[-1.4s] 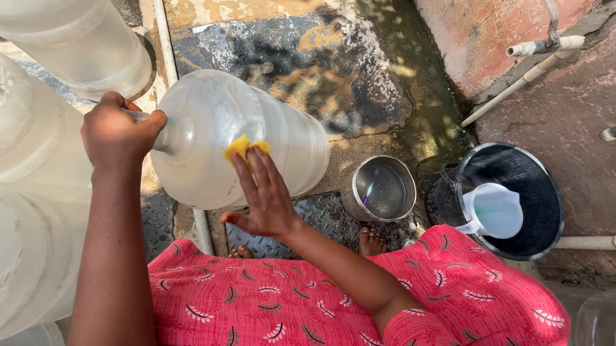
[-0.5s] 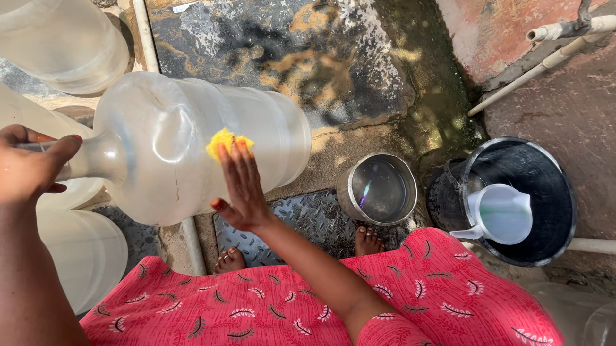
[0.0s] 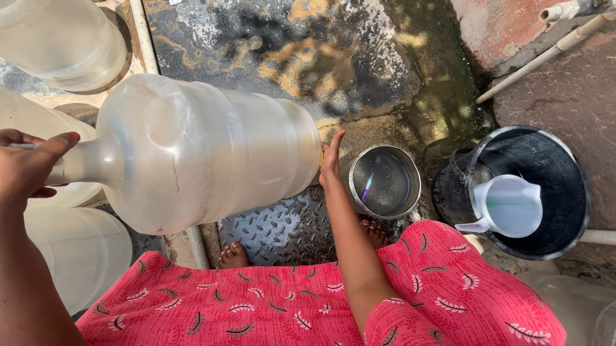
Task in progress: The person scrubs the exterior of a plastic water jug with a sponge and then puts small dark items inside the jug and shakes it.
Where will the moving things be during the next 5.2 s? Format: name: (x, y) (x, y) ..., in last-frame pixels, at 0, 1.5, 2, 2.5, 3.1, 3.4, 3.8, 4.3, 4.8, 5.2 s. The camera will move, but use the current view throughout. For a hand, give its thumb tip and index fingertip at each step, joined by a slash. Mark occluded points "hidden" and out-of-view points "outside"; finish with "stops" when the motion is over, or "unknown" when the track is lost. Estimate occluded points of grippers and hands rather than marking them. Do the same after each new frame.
large clear plastic water jug: (202, 152) (186, 158) (190, 166) (201, 150) (200, 147) (195, 147) (180, 148) (176, 153) (176, 153) (197, 169)
yellow sponge: (321, 156) hidden (294, 143) (295, 153) (297, 147) (291, 168) (289, 150) (264, 187) (249, 124) (253, 135)
left hand: (78, 139)/(45, 147) (46, 154)/(5, 142) (246, 143)/(241, 123) (257, 121)/(251, 109) (257, 118)/(251, 106) (253, 116)/(247, 105) (246, 118)/(239, 106) (241, 119)/(236, 108) (238, 124)/(237, 112) (242, 137)/(239, 124)
right hand: (342, 134)/(314, 139) (295, 141)/(295, 144) (270, 149)/(296, 141) (285, 184)/(298, 154) (323, 156)/(291, 151) (307, 162)/(282, 162) (321, 146)/(286, 141) (261, 217)/(263, 178) (242, 148)/(252, 126) (246, 151)/(254, 126)

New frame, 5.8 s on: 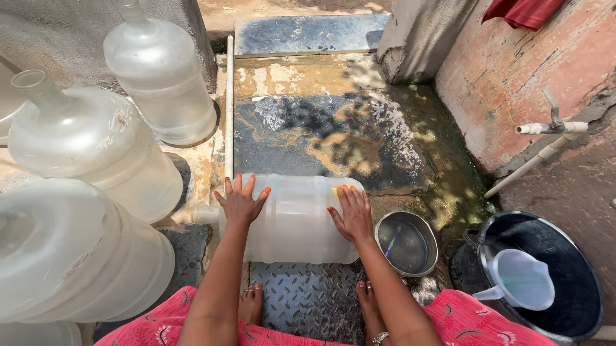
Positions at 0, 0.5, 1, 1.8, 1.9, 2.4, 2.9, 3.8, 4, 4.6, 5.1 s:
large clear plastic water jug: (292, 218) (300, 213) (298, 211) (297, 206) (302, 213) (304, 213) (304, 211) (303, 207) stops
yellow sponge: (341, 192) (267, 190) (349, 179) (375, 196) (376, 192) (253, 200) (315, 188) (370, 175) (365, 175) (359, 175) (330, 201)
left hand: (267, 193)/(253, 178) (252, 182)/(255, 181) (246, 179)/(256, 183) (246, 204)/(232, 189) (252, 205)/(241, 186) (239, 189)/(251, 186) (241, 184)/(251, 184) (251, 192)/(236, 187) (250, 192)/(236, 185) (232, 194)/(231, 188) (234, 192)/(234, 185)
right hand: (330, 207)/(340, 188) (263, 201)/(270, 185) (328, 191)/(348, 177) (358, 187)/(370, 197) (359, 183)/(375, 194) (246, 229)/(254, 203) (296, 210)/(316, 189) (359, 182)/(379, 178) (338, 184)/(363, 174) (339, 189)/(360, 172) (309, 228)/(323, 200)

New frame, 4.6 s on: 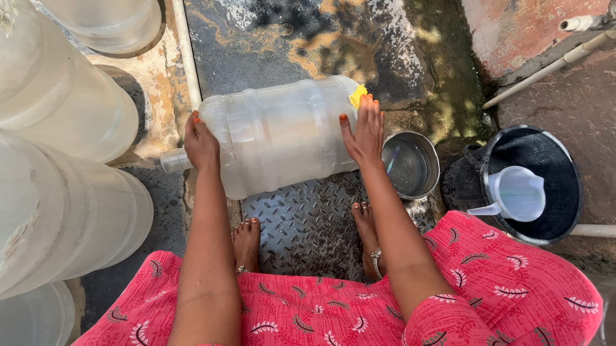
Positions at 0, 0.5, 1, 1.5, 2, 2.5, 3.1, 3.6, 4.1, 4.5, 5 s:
large clear plastic water jug: (279, 136) (282, 136) (286, 136) (284, 120) (289, 122) (293, 153) (284, 150) (289, 145) (292, 139) (287, 131) (289, 140)
yellow sponge: (359, 98) (322, 132) (259, 169) (374, 112) (378, 110) (341, 99) (357, 112) (345, 122) (257, 158) (376, 110) (272, 124)
left hand: (197, 123)/(195, 113) (200, 119)/(198, 110) (203, 118)/(202, 109) (213, 135)/(198, 126) (233, 109)/(201, 94) (229, 131)/(213, 118) (217, 125)/(210, 120) (225, 123)/(210, 111) (222, 120)/(210, 107) (212, 140)/(198, 127) (222, 129)/(201, 120)
right hand: (334, 117)/(359, 94) (297, 165)/(314, 130) (254, 205)/(260, 170) (352, 117)/(364, 119) (359, 115)/(373, 117) (317, 113)/(333, 99) (329, 127)/(347, 110) (318, 148)/(334, 118) (247, 200)/(255, 157) (356, 114)/(372, 114) (254, 156)/(273, 120)

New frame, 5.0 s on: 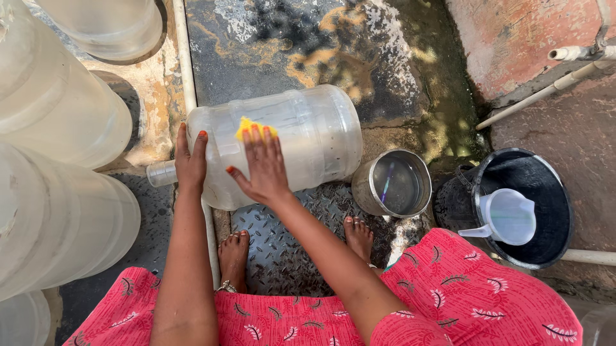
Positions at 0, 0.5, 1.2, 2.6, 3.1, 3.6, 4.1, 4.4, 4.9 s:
large clear plastic water jug: (273, 146) (270, 144) (267, 130) (268, 139) (272, 140) (267, 141) (268, 139) (270, 127) (277, 145)
yellow sponge: (254, 131) (343, 113) (358, 124) (223, 171) (285, 119) (354, 130) (302, 146) (363, 130) (264, 124)
left hand: (204, 135)/(184, 125) (203, 130)/(183, 121) (192, 147)/(177, 136) (197, 132)/(178, 126) (200, 132)/(180, 125) (198, 130)/(179, 124) (195, 130)/(177, 124) (193, 149)/(180, 137) (201, 139)/(188, 152)
right hand: (235, 163)/(255, 126) (308, 134)/(333, 109) (346, 129)/(359, 125) (222, 196)/(218, 172) (285, 138)/(281, 122) (344, 133)/(351, 125) (289, 164)/(304, 140) (368, 128)/(361, 126) (255, 151)/(268, 121)

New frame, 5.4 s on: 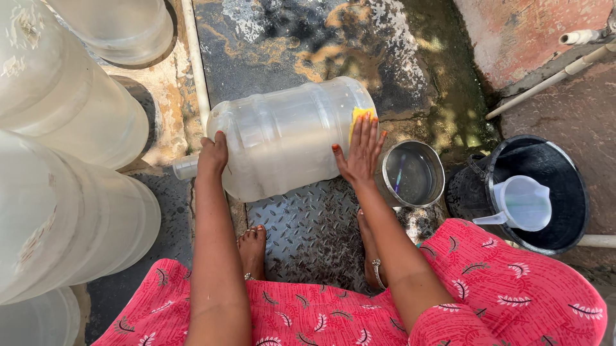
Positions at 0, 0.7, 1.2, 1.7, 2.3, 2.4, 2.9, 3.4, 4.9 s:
large clear plastic water jug: (289, 138) (292, 124) (293, 144) (288, 144) (288, 142) (290, 135) (290, 149) (286, 148) (294, 155)
yellow sponge: (362, 120) (380, 126) (326, 108) (362, 108) (347, 125) (378, 115) (374, 111) (275, 126) (330, 109)
left hand: (218, 132)/(207, 139) (227, 140)/(208, 130) (230, 127)/(207, 119) (227, 125)/(205, 119) (223, 119)/(204, 113) (215, 122)/(204, 113) (224, 134)/(201, 139) (214, 130)/(199, 121) (230, 132)/(205, 128)
right hand: (330, 144)/(357, 116) (369, 125)/(378, 124) (303, 122)/(324, 102) (343, 123)/(360, 102) (325, 151)/(341, 125) (355, 132)/(376, 114) (355, 108)/(375, 110) (267, 151)/(276, 121) (304, 121)/(324, 109)

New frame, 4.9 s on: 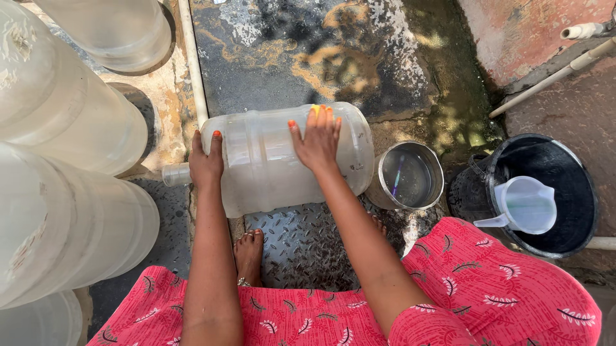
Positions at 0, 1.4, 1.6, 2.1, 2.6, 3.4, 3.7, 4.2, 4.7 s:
large clear plastic water jug: (284, 159) (285, 139) (288, 152) (289, 150) (288, 146) (288, 147) (291, 147) (287, 143) (285, 141)
yellow sponge: (317, 111) (374, 120) (367, 112) (287, 125) (237, 150) (373, 110) (244, 130) (349, 109) (366, 119)
left hand: (218, 137)/(195, 135) (215, 143)/(200, 138) (222, 133)/(203, 130) (222, 130)/(204, 126) (222, 128)/(204, 123) (234, 136)/(206, 148) (235, 133)/(200, 140) (232, 130)/(198, 138) (224, 129)/(202, 142)
right hand: (291, 124)/(312, 111) (364, 111)/(369, 122) (349, 108)/(367, 111) (277, 150)/(287, 118) (236, 196)/(243, 153) (355, 108)/(375, 109) (239, 167)/(250, 131) (317, 131)/(338, 114) (335, 143)/(355, 117)

